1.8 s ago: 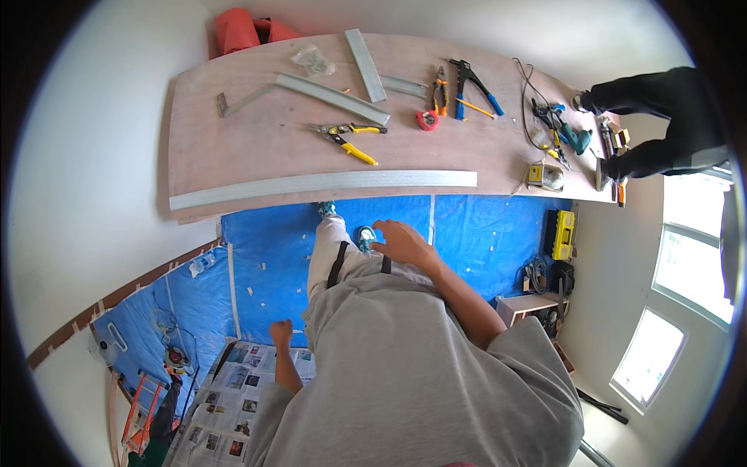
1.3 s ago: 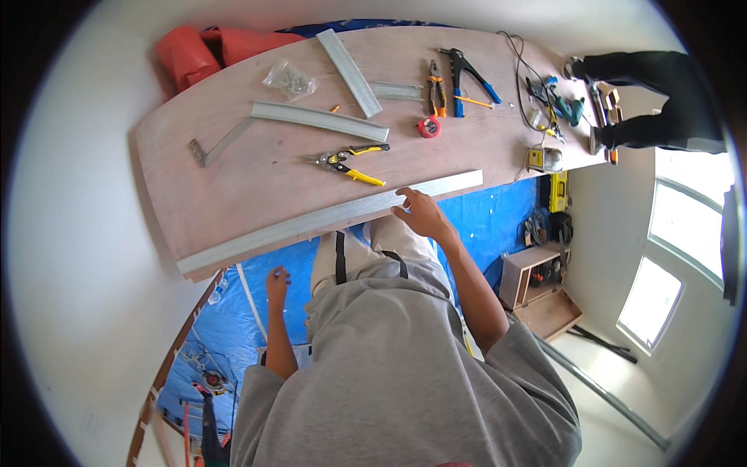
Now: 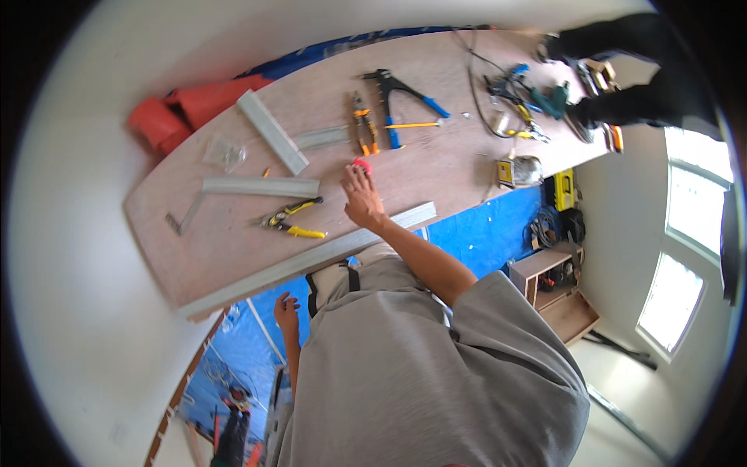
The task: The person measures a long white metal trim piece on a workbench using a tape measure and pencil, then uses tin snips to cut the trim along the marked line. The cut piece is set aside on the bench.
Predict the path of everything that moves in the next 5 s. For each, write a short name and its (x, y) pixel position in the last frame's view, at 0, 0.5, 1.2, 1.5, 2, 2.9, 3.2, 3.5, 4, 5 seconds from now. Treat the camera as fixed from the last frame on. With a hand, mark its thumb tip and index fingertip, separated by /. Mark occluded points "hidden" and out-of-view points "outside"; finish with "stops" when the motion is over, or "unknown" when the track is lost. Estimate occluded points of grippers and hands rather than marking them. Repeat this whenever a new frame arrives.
red tape measure: (362, 168) (361, 197) (361, 197) (361, 197) (361, 197) (361, 197) (361, 197) (361, 197) (373, 195) (358, 319)
yellow-handled tin snips: (289, 219) (289, 219) (292, 208) (289, 213) (305, 242) (339, 210) (335, 208) (338, 217) stops
left hand: (290, 298)/(289, 293) (294, 234)/(290, 225) (308, 215)/(293, 207) (311, 196)/(305, 195) (303, 234)/(304, 236) (357, 199)/(367, 209) (352, 199)/(359, 205) (348, 217)/(350, 220) (362, 231)/(358, 233) (357, 306)/(350, 298)
right hand: (349, 203)/(343, 180) (362, 225)/(365, 205) (415, 276)/(416, 280) (438, 247)/(442, 248) (454, 220)/(455, 214) (465, 211)/(464, 205) (457, 209)/(454, 199) (393, 206)/(388, 188) (372, 198)/(373, 171) (360, 293)/(354, 277)

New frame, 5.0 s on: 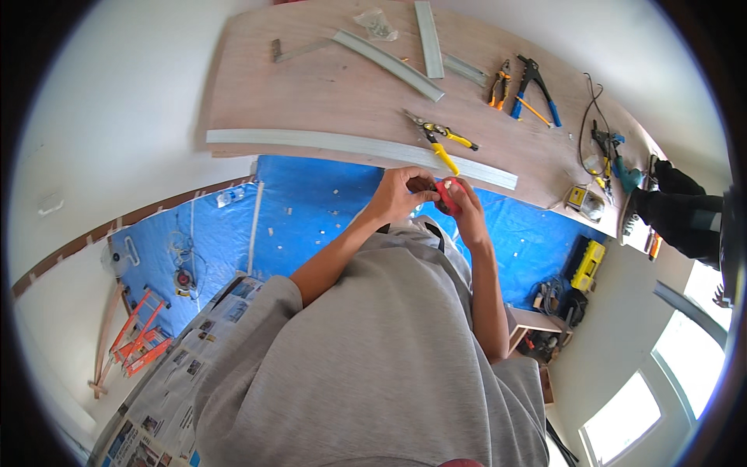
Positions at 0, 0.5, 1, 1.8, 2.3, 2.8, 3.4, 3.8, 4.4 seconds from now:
red tape measure: (451, 194) (435, 252) (410, 207) (331, 166) (337, 159) (339, 155) (342, 148) (343, 148) (351, 142)
left hand: (435, 198)/(431, 187) (341, 240)/(331, 231) (239, 171)/(236, 156) (224, 126)/(230, 126) (229, 136)/(234, 139) (262, 137)/(262, 139) (262, 134)/(264, 137) (264, 134)/(267, 136) (261, 137)/(243, 142)
right hand: (450, 183)/(443, 175) (433, 256)/(423, 233) (410, 209)/(409, 206) (334, 174)/(339, 169) (338, 163)/(344, 163) (344, 156)/(350, 158) (350, 149)/(357, 156) (350, 150)/(356, 154) (356, 146)/(361, 147)

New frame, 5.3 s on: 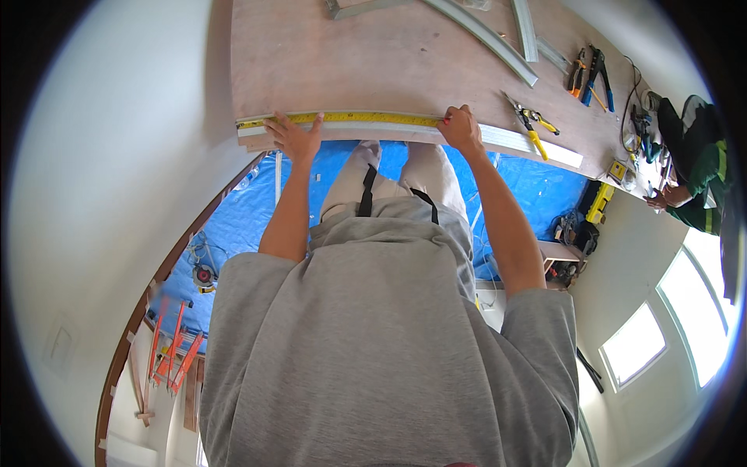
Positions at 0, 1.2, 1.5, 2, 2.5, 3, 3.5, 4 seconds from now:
red tape measure: (449, 121) (451, 121) (449, 120) (441, 123) (439, 122) (440, 122) (427, 125) hidden
metal try square: (354, 9) (354, 9) (354, 9) (354, 9) (354, 9) (354, 9) (354, 23) (590, 123)
left hand: (323, 115)/(273, 112) (323, 114)/(274, 110) (321, 116)/(279, 108) (312, 118)/(273, 106) (312, 119)/(274, 106) (328, 78)/(311, 61) (346, 37)/(339, 27) (581, 123)/(576, 125)
right hand: (443, 122)/(448, 119) (445, 122)/(448, 116) (446, 122)/(445, 117) (437, 121)/(436, 118) (436, 121)/(434, 117) (435, 120)/(433, 116) (424, 126)/(422, 125) (419, 124)/(420, 113)

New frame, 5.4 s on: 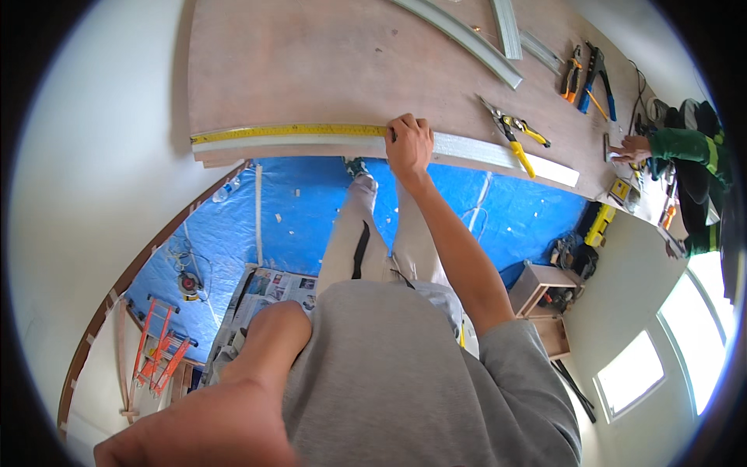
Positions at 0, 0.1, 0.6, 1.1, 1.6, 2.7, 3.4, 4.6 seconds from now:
red tape measure: (394, 133) (396, 133) (390, 139) (394, 139) (384, 135) (407, 133) (412, 127) (403, 130)
short orange pencil: (475, 28) (475, 28) (475, 28) (462, 32) (419, 48) (280, 172) (203, 161) (297, 138)
grey metal channel offcut: (463, 35) (463, 35) (463, 35) (478, 33) (461, 40) stops
right hand: (390, 129)/(390, 127) (392, 129)/(391, 128) (387, 135)/(384, 130) (383, 139)/(379, 130) (383, 137)/(379, 130) (397, 129)/(400, 127) (403, 124)/(407, 122) (395, 128)/(397, 125)

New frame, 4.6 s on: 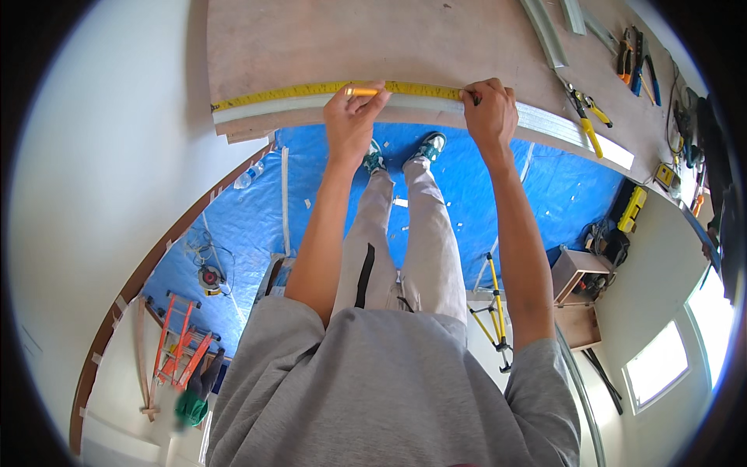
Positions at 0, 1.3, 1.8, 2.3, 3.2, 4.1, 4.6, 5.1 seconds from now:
short orange pencil: (364, 91) (377, 89) (377, 90) (378, 92) (374, 82) (379, 82) stops
left hand: (382, 93)/(375, 86) (393, 93)/(394, 88) (393, 93)/(395, 90) (396, 94)/(396, 90) (391, 83)/(389, 78) (393, 85)/(394, 79) (395, 84)/(395, 79) (399, 84)/(398, 79)
right hand: (467, 93)/(468, 90) (447, 95)/(466, 91) (446, 95)/(467, 92) (446, 95)/(467, 93) (451, 93)/(465, 94) stops

